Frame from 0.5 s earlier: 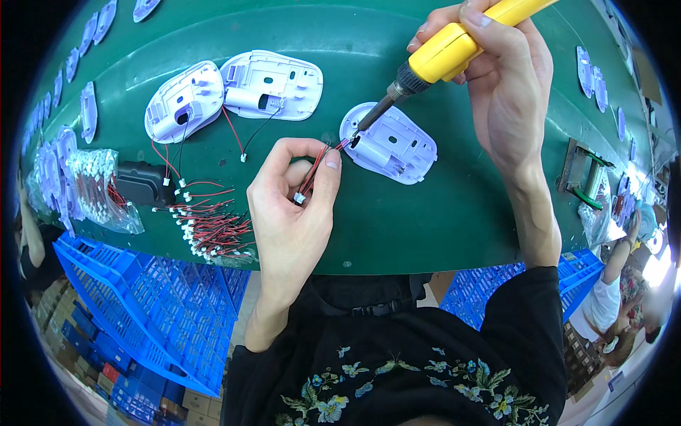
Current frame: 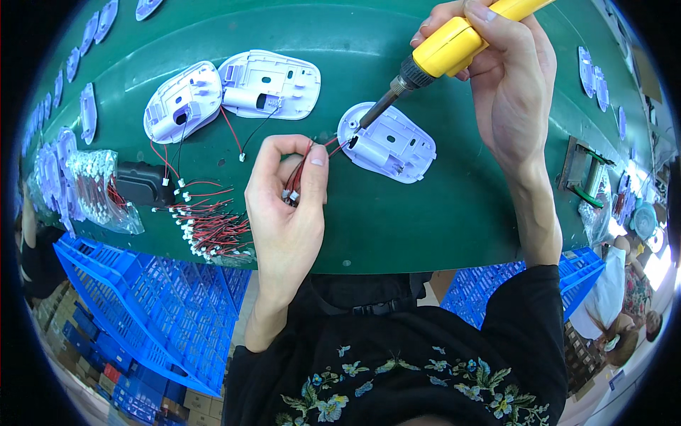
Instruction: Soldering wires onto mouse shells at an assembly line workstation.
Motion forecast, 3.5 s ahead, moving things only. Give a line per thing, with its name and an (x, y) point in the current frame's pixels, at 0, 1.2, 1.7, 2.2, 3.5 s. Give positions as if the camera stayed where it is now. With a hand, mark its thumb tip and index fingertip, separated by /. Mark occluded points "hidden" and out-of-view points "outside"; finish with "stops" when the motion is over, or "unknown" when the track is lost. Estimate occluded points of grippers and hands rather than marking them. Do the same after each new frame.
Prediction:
yellow soldering iron: (445, 50) (433, 26) (492, 57) (496, 64) (510, 72)
red and black wire with white connector: (300, 173) (262, 172) (305, 163) (298, 168) (333, 170)
left hand: (320, 149)/(316, 152) (282, 150)/(278, 147) (289, 153)/(301, 157) (317, 156)/(308, 152) (343, 180)/(338, 172)
right hand: (471, 6)/outside outside (516, 13)/(506, 4) (532, 20)/(515, 7) (544, 39)/(531, 25)

